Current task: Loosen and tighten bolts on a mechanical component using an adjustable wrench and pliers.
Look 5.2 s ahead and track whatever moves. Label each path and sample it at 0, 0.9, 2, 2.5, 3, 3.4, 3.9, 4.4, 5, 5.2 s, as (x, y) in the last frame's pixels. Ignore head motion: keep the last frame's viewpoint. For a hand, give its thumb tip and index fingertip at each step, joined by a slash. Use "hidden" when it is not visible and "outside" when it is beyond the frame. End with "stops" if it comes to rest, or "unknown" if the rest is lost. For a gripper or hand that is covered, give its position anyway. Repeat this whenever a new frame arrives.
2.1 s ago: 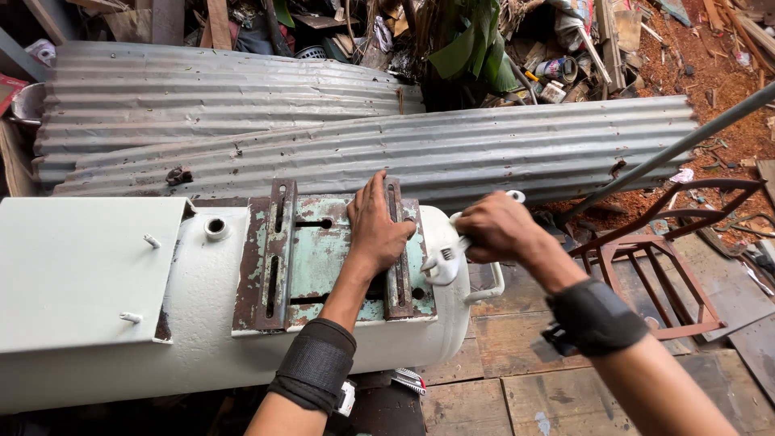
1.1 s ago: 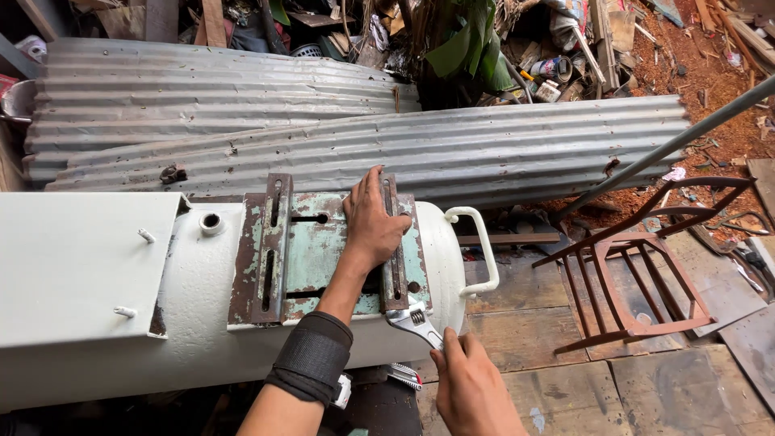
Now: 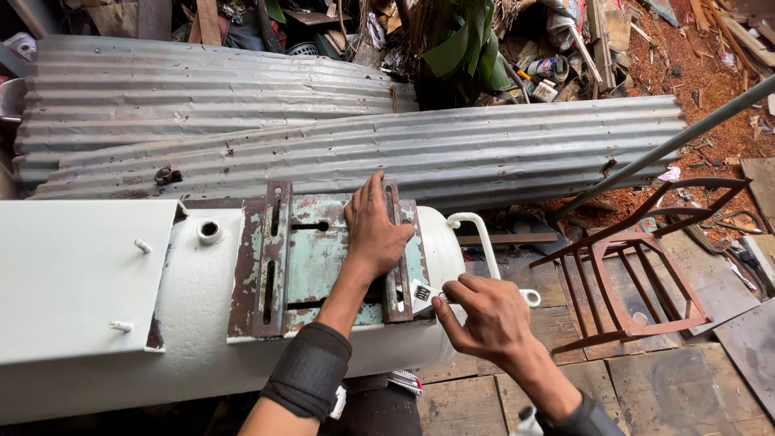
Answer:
silver adjustable wrench: (470, 298) (431, 243) (473, 325) (470, 295) (435, 252) (437, 246) (477, 314) (471, 308) (443, 254) (431, 246)
left hand: (406, 230)/(377, 172) (406, 228)/(378, 172) (409, 226)/(377, 173) (408, 225)/(375, 174) (398, 215)/(376, 177) (389, 212)/(379, 180) stops
right hand: (440, 301)/(446, 292) (416, 252)/(431, 246) (440, 321)/(449, 302) (432, 285)/(455, 300) (414, 247)/(434, 249) (424, 254)/(440, 251) (454, 295)/(466, 320) (443, 284)/(456, 312) (419, 250)/(438, 258) (413, 253)/(424, 249)

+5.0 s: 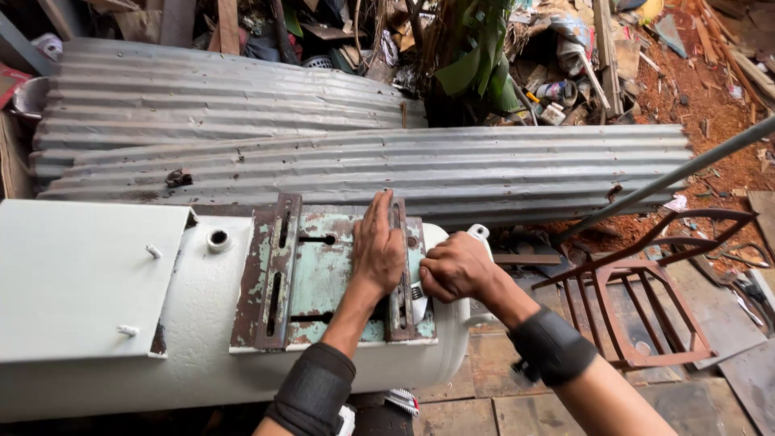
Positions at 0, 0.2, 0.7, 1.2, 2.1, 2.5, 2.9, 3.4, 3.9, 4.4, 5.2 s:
silver adjustable wrench: (446, 271) (434, 264) (494, 300) (474, 358) (448, 274) (457, 270) (477, 341) (441, 381) (412, 383) (417, 379) (460, 347)
left hand: (395, 231)/(388, 199) (390, 229)/(385, 197) (385, 231)/(385, 212) (385, 230)/(382, 201) (389, 228)/(384, 196) (383, 230)/(383, 200) (382, 231)/(381, 205) (380, 227)/(379, 195) (377, 226)/(378, 195) (378, 227)/(378, 194) (409, 240)/(381, 185)
right hand: (423, 267)/(440, 275) (416, 269)/(427, 266) (478, 282)/(491, 306) (451, 323)/(459, 354) (424, 276)/(441, 279) (436, 270)/(453, 272) (471, 364)/(477, 362) (427, 379)/(440, 350) (401, 384)/(423, 352) (405, 379)/(424, 349) (451, 340)/(438, 303)

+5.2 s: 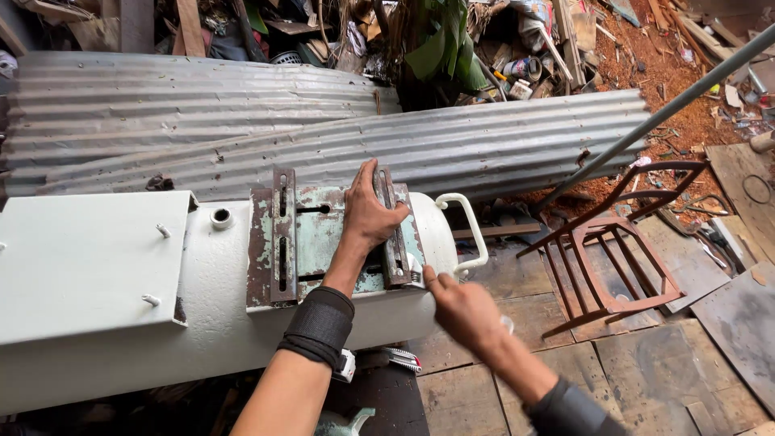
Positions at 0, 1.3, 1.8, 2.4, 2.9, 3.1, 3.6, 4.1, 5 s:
silver adjustable wrench: (455, 300) (458, 256) (476, 300) (425, 332) (448, 317) (456, 303) (454, 254) (471, 286) (431, 324)
right hand: (447, 295)/(432, 263) (440, 271)/(453, 263) (468, 311)/(476, 294) (410, 339)/(430, 297) (427, 308)/(429, 285) (437, 298)/(433, 276) (444, 269)/(443, 258) (466, 292)/(467, 279) (420, 319)/(431, 295)

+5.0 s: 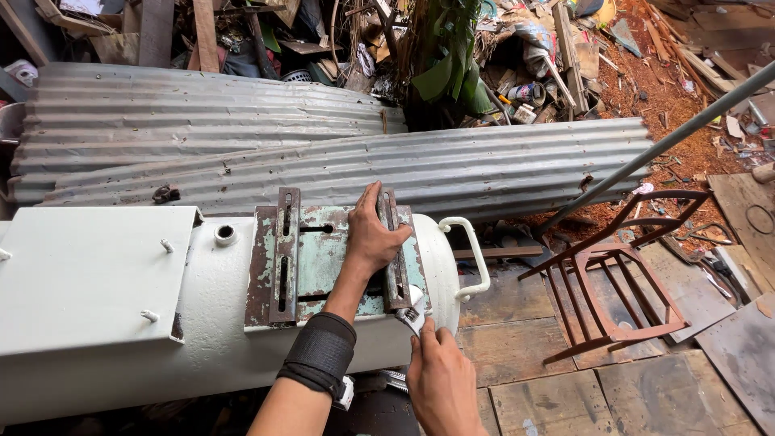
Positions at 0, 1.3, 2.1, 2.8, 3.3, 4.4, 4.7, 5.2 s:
silver adjustable wrench: (429, 345) (454, 283) (448, 346) (434, 349) (453, 333) (486, 319) (454, 335) (454, 345)
right hand: (417, 340)/(429, 316) (443, 299)/(444, 288) (427, 342)/(436, 311) (415, 362)/(428, 308) (436, 330)/(434, 301) (486, 318)/(474, 321) (442, 335)/(441, 316) (432, 348)/(436, 304)

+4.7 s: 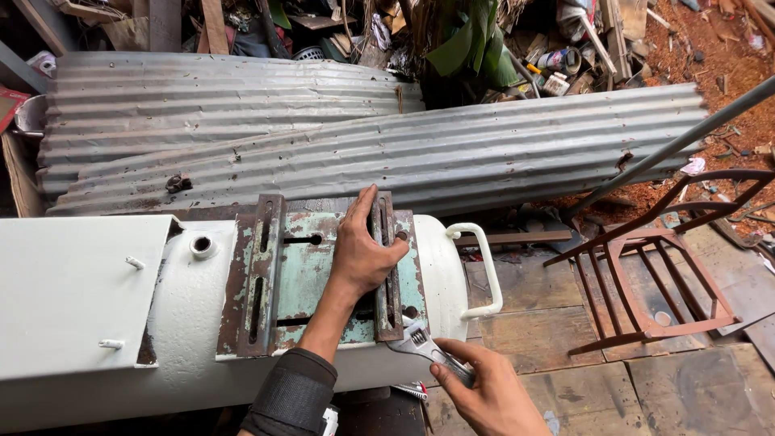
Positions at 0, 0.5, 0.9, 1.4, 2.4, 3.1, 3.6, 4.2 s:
silver adjustable wrench: (451, 363) (451, 373) (461, 339) (467, 327) (463, 329) (463, 399) (462, 410) (456, 411)
right hand: (435, 365)/(437, 338) (426, 376)/(432, 324) (442, 355)/(423, 298) (430, 323)/(449, 327) (426, 325)/(450, 333) (443, 381)/(469, 419) (441, 393)/(474, 432) (434, 391)/(473, 434)

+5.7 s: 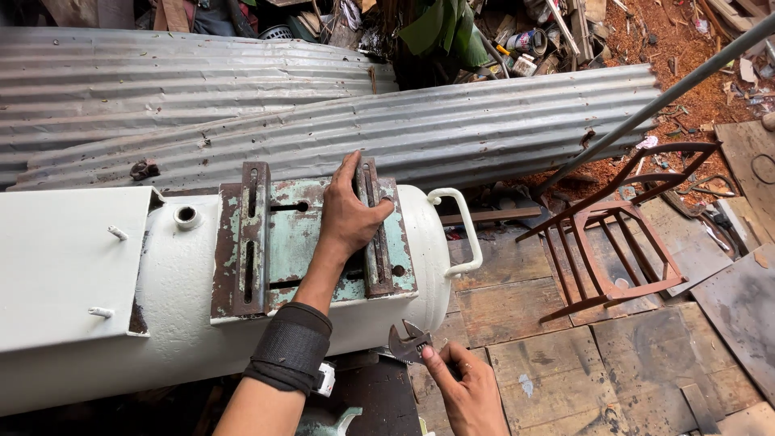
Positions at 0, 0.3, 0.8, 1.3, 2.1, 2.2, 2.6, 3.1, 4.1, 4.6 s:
silver adjustable wrench: (441, 365) (444, 363) (441, 339) (453, 317) (443, 331) (449, 323) (451, 269) (472, 310) (468, 315) (450, 313)
right hand: (427, 350)/(445, 378) (427, 350)/(447, 379) (426, 338)/(436, 324) (422, 310)/(424, 290) (409, 316)/(416, 293) (413, 311)/(415, 280) (424, 281)/(412, 255) (444, 293)/(449, 302) (437, 308)/(449, 299) (418, 305)/(423, 288)

